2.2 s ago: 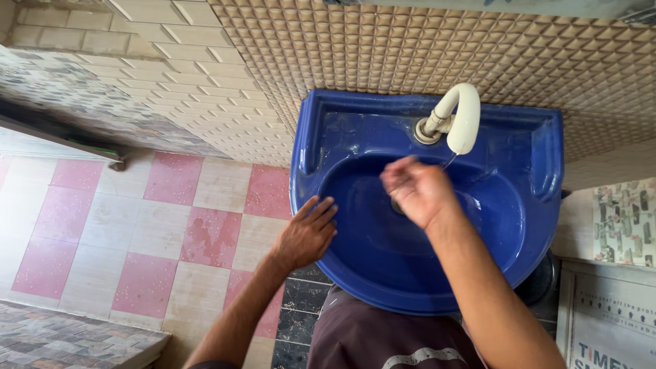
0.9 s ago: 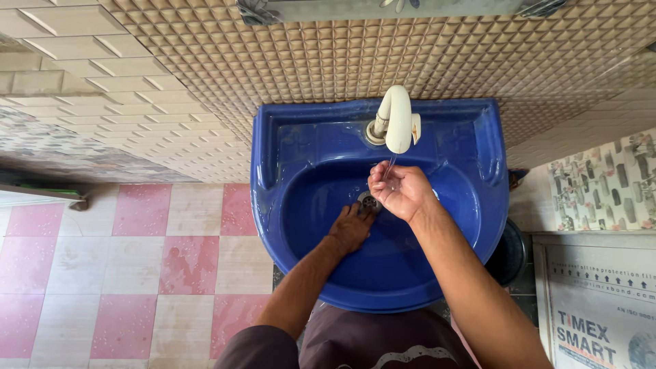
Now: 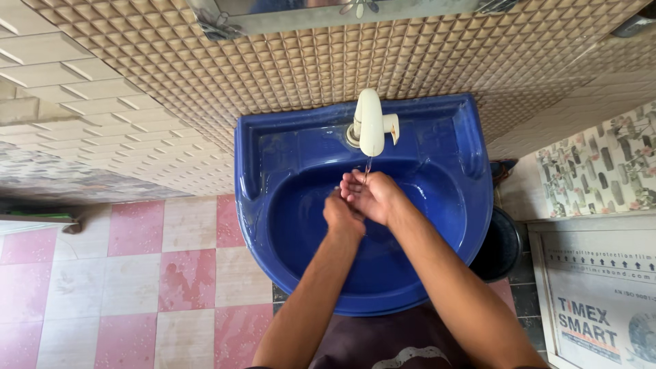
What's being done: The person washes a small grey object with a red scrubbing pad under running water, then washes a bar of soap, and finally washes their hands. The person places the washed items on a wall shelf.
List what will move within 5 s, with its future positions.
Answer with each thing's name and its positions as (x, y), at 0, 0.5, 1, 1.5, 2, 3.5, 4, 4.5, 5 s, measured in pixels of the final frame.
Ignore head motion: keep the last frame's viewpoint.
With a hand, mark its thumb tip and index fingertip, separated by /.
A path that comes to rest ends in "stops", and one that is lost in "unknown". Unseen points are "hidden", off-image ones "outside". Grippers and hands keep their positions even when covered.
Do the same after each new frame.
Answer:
left hand: (339, 188)/(347, 182) (330, 175)/(342, 171) (314, 166)/(327, 158) (365, 140)/(383, 135) (295, 181)/(307, 171) (366, 164)/(381, 171) (311, 139)/(321, 133) (360, 134)/(367, 127) (371, 181)/(370, 179)
right hand: (355, 173)/(346, 180) (337, 163)/(331, 170) (352, 169)/(352, 167) (424, 140)/(410, 131) (338, 164)/(338, 166) (398, 200)/(396, 211) (351, 160)/(349, 161) (382, 127)/(371, 121) (351, 169)/(351, 167)

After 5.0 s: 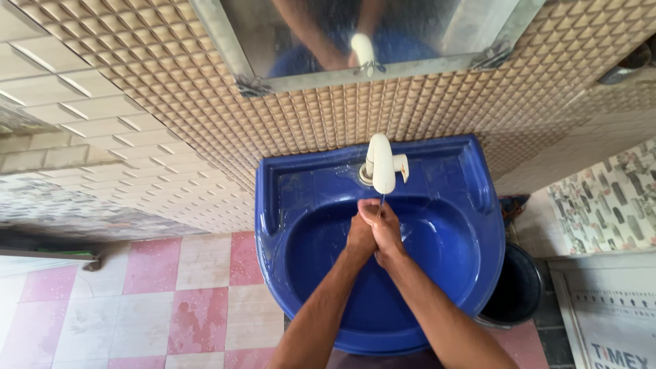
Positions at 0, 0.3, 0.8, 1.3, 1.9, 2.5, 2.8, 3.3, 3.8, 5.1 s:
left hand: (383, 216)/(382, 214) (360, 188)/(368, 195) (361, 196)/(370, 198) (385, 209)/(386, 202) (356, 223)/(366, 227) (347, 234)/(352, 234) (343, 237)/(349, 234) (348, 242)/(353, 242) (370, 216)/(379, 222) (352, 229)/(352, 224)
right hand: (364, 205)/(363, 203) (370, 201)/(360, 200) (365, 189)/(362, 193) (356, 211)/(361, 200) (364, 235)/(363, 229) (350, 230)/(348, 235) (336, 224)/(350, 243) (365, 231)/(368, 244) (389, 236)/(384, 236) (362, 228)/(357, 235)

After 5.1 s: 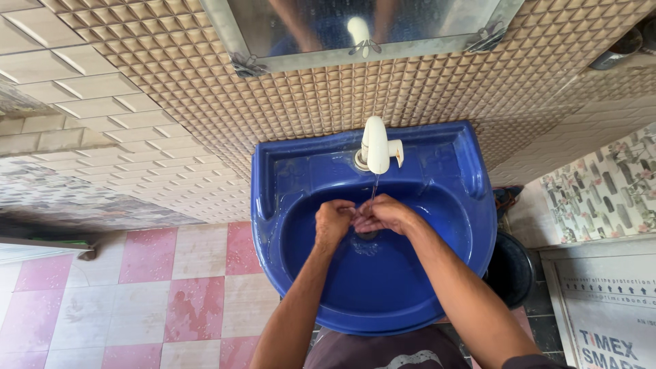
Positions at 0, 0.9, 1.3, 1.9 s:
left hand: (351, 210)/(351, 205) (364, 188)/(374, 184) (378, 192)/(380, 196) (350, 189)/(359, 198)
right hand: (361, 209)/(356, 216) (368, 206)/(370, 192) (382, 179)/(359, 183) (355, 188)/(355, 205)

